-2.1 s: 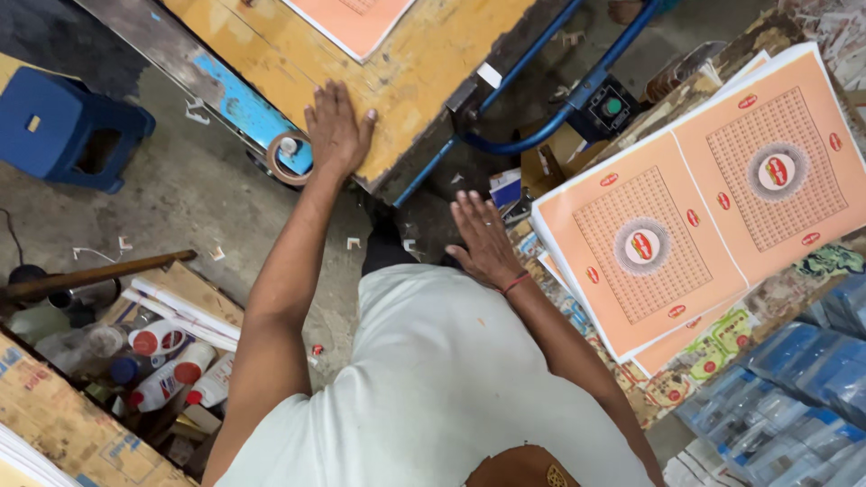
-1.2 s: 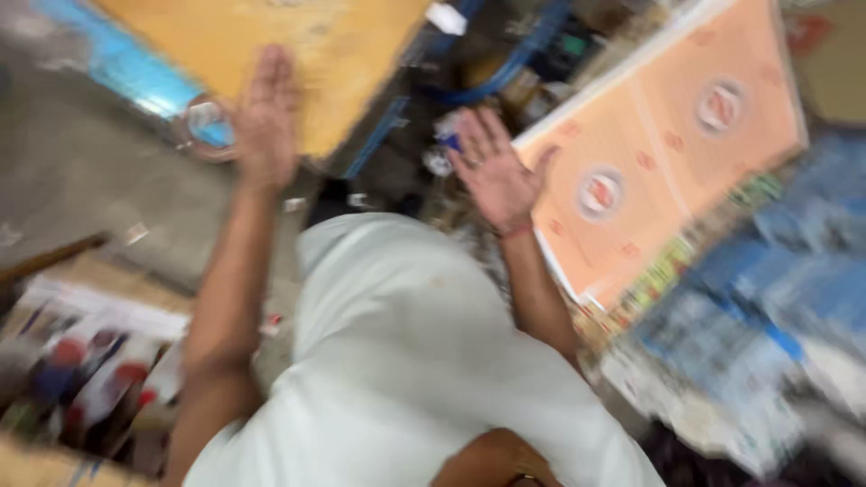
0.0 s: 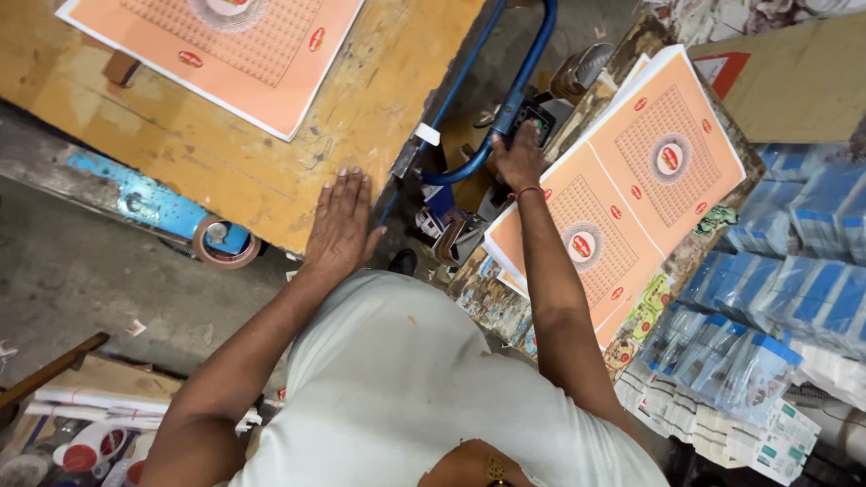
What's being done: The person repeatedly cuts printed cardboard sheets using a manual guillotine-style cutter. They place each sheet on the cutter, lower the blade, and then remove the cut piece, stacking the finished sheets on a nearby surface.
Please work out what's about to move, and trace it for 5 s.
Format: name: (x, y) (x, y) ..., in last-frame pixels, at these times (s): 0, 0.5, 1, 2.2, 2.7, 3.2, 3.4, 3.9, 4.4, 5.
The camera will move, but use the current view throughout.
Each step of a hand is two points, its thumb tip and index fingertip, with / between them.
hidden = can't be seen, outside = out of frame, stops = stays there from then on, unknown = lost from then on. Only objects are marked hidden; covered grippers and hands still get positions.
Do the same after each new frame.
orange printed cardboard sheet: (625, 200) (625, 200) (625, 200) (605, 203) (610, 210) (610, 204) (614, 199) (620, 209) (618, 219) outside
left hand: (385, 231)/(366, 178) (375, 223)/(359, 171) (326, 175)/(308, 149) (506, 218)/(521, 202) (492, 222)/(506, 218) (407, 244)/(404, 249) (382, 248)/(384, 252) (451, 190)/(455, 200) (479, 220)/(490, 214) outside
right hand: (496, 139)/(532, 123) (537, 126)/(541, 110) (501, 227)/(484, 215) (580, 261)/(598, 245) (600, 306)/(600, 296) (617, 311)/(608, 299) (612, 304)/(601, 295) (594, 306)/(594, 298) (619, 290)/(616, 279) (558, 115)/(567, 87)

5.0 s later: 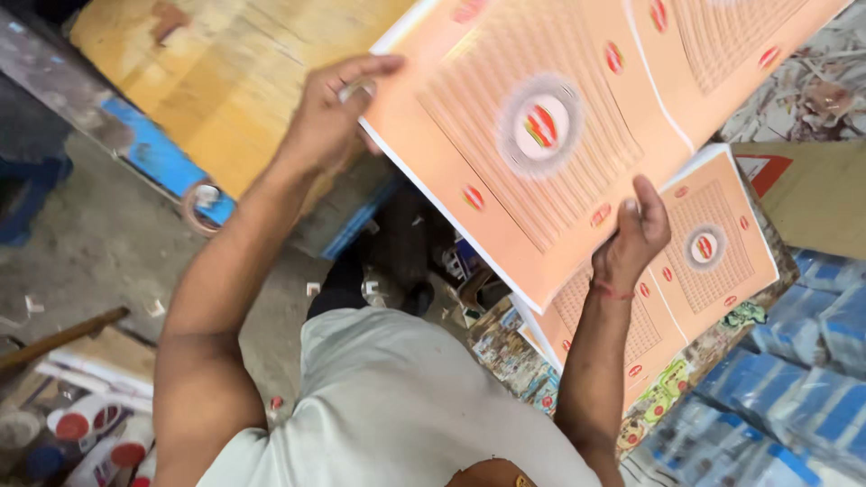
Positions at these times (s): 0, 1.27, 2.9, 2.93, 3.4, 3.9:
orange printed cardboard sheet: (659, 287) (659, 287) outside outside hidden hidden
orange printed cardboard sheet: hidden hidden (632, 183) (632, 183) (632, 183) (718, 256)
left hand: (370, 95)/(392, 75) (378, 188)/(384, 170) outside/(241, 8) outside/(233, 1) unknown
right hand: (618, 206)/(630, 184) (555, 289)/(544, 278) (457, 28)/(462, 10) (450, 28)/(454, 13) (568, 214)/(584, 202) (569, 263)/(559, 249)

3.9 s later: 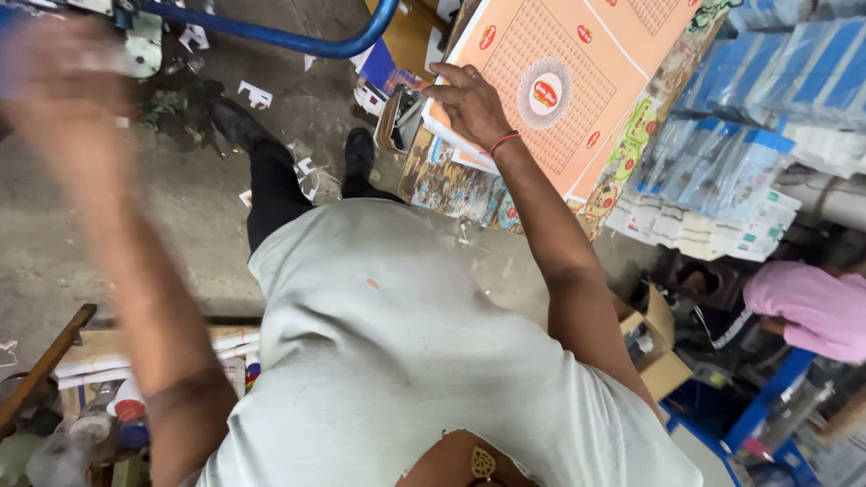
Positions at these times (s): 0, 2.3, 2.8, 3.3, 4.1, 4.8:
orange printed cardboard sheet: hidden outside outside (516, 12) outside outside
right hand: (444, 101)/(426, 92) (442, 16)/outside (473, 163)/(506, 124) (507, 159)/(535, 136) (555, 152)/(565, 133) (410, 23)/(383, 13)

